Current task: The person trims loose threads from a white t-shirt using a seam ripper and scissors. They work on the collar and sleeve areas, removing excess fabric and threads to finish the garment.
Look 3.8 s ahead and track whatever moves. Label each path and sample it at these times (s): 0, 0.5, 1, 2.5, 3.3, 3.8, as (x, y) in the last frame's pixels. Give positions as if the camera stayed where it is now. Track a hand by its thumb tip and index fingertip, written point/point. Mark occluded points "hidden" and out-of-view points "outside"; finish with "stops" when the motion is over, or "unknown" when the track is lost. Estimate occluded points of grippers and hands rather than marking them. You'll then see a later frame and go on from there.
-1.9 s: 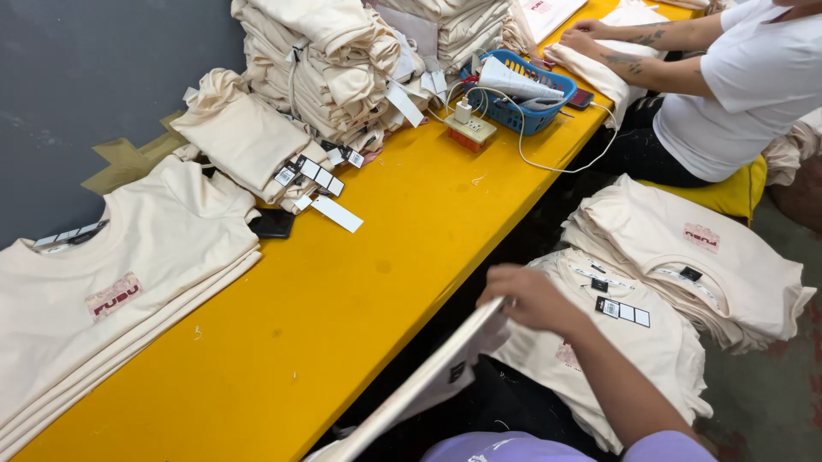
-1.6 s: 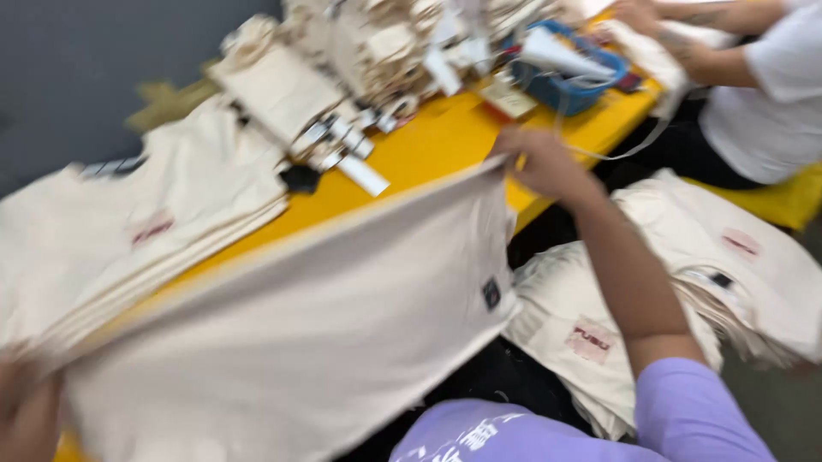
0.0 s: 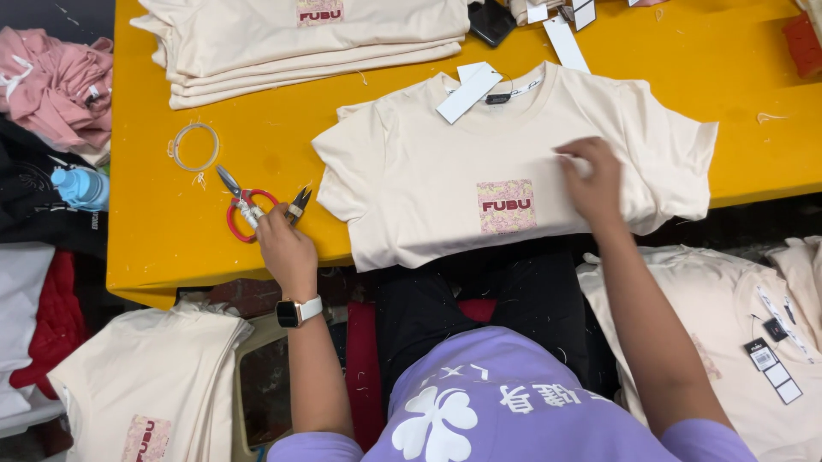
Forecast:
small black thread snips: (297, 205) (299, 208) (293, 150) (430, 111) (371, 100) (352, 99)
left hand: (282, 226)/(285, 207) (282, 224)/(289, 207) (309, 149)/(295, 140) (436, 116)/(427, 104) (383, 108)/(371, 105) (363, 104)/(357, 98)
right hand: (563, 158)/(559, 149) (509, 124)/(511, 128) (458, 103)/(461, 88) (457, 142)/(466, 90) (463, 137)/(480, 84) (463, 138)/(479, 84)

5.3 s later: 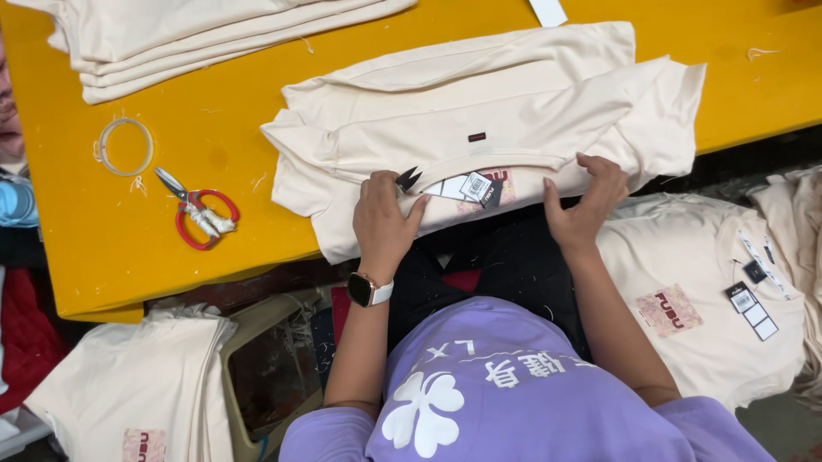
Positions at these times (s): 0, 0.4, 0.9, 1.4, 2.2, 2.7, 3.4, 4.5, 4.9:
cream FUBU t-shirt: (482, 139) (481, 137) (480, 137) (479, 138) (477, 135) (472, 136) (463, 138) (477, 136) (478, 131)
small black thread snips: (405, 181) (402, 177) (395, 172) (361, 171) (351, 173) (357, 178) (363, 174) (500, 148) (513, 152)
left hand: (427, 199)/(398, 180) (413, 194)/(396, 178) (403, 194)/(391, 175) (379, 179)/(371, 151) (365, 166)/(361, 157) (377, 176)/(369, 164) (377, 171)/(371, 154) (504, 162)/(498, 146) (511, 163)/(514, 150)
right hand: (543, 178)/(581, 160) (554, 152)/(631, 95) (555, 152)/(564, 147) (586, 134)/(580, 111) (577, 142)/(554, 135) (564, 147)/(539, 145) (397, 205)/(403, 210) (519, 168)/(523, 156) (519, 168)/(525, 164)

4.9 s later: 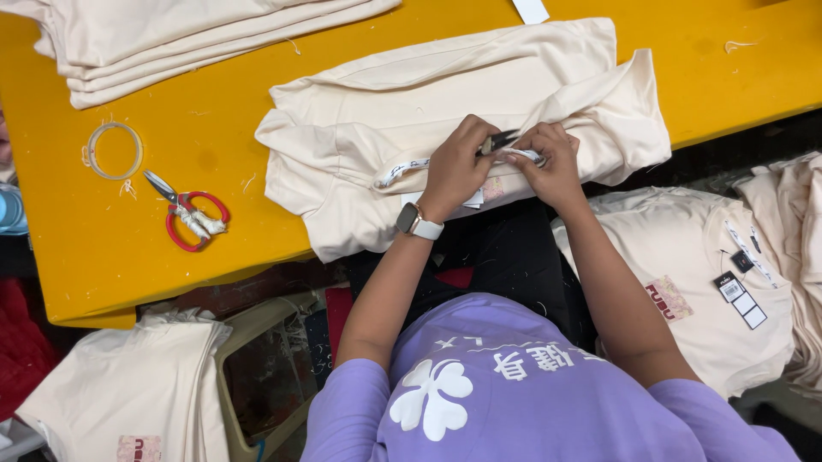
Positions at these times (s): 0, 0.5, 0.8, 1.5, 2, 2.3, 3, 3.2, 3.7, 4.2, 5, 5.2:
small black thread snips: (497, 141) (491, 123) (517, 140) (493, 152) (494, 149) (496, 150) (495, 149) (498, 148) (496, 149) (494, 148) (497, 148) (505, 145)
left hand: (496, 152)/(498, 139) (481, 128)/(489, 123) (498, 147)/(507, 139) (499, 158)/(484, 155) (496, 154)/(482, 154) (499, 154)/(486, 154) (497, 153)/(486, 154) (500, 153)/(488, 154) (498, 151)/(485, 153) (498, 151)/(484, 155) (504, 154)/(486, 155) (509, 147)/(490, 155)

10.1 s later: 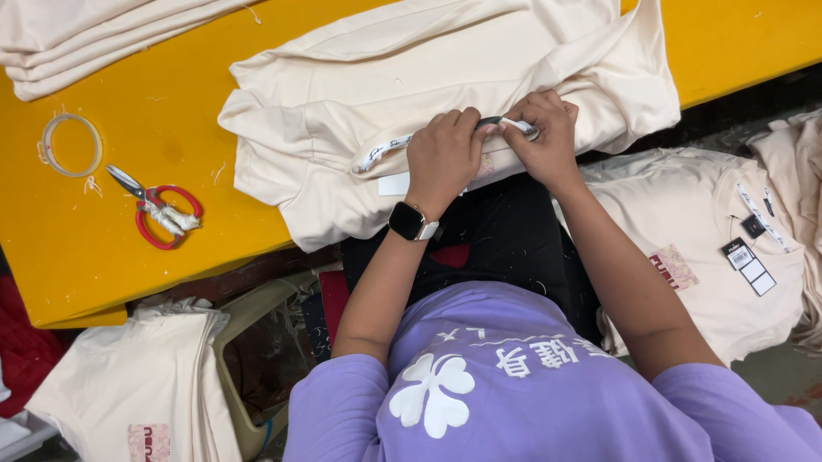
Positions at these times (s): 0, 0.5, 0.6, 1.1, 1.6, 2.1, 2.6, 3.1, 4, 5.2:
cream FUBU t-shirt: (450, 98) (448, 97) (449, 98) (454, 99) (451, 98) (446, 99) (432, 106) (430, 108) (425, 109) (421, 107)
small black thread snips: (487, 122) (483, 121) (480, 120) (481, 123) (489, 121) (467, 108) (471, 130) (499, 156) (485, 126) (483, 154)
left hand: (492, 127)/(475, 125) (487, 126)/(470, 125) (486, 127)/(469, 126) (490, 129)/(474, 123) (490, 126)/(481, 119) (482, 110)/(468, 104) (493, 135)/(475, 122) (503, 166)/(501, 140) (510, 133)/(516, 123) (497, 165)/(481, 139)
right hand: (495, 128)/(502, 127) (494, 128)/(500, 126) (493, 127)/(500, 125) (496, 127)/(501, 125) (495, 128)/(502, 127) (506, 132)/(512, 129) (513, 159)/(522, 158) (520, 163)/(527, 162) (522, 147)/(532, 147) (510, 161)/(519, 155)

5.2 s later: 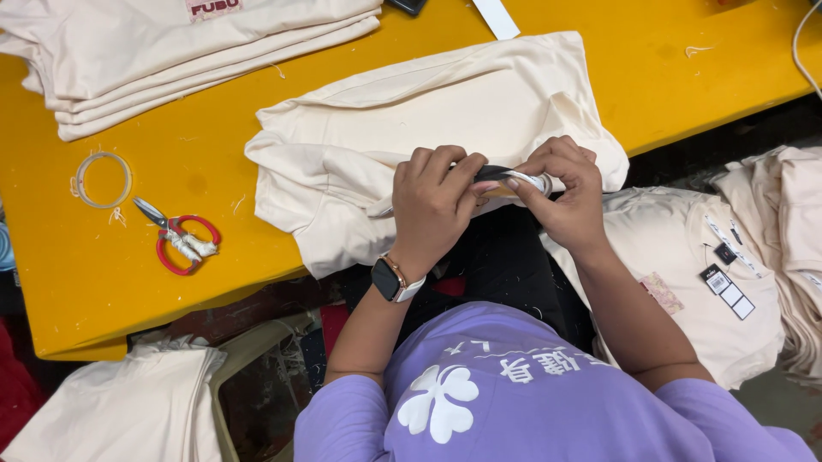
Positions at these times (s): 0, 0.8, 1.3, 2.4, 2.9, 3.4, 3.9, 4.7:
small black thread snips: (485, 173) (261, 151) (232, 194) (493, 186) (497, 184) (496, 183) (500, 181) (195, 195)
left hand: (498, 182)/(483, 161) (273, 169)/(246, 153) (234, 199)/(210, 185) (485, 188)/(480, 166) (491, 184)/(480, 165) (493, 187)/(477, 168) (496, 182)/(483, 163) (295, 149)/(299, 140)
right hand: (507, 182)/(514, 177) (508, 176)/(511, 169) (500, 171)/(501, 163) (505, 200)/(507, 196) (507, 197)/(509, 195) (507, 195)/(508, 193) (511, 194)/(512, 193) (513, 176)/(516, 146)

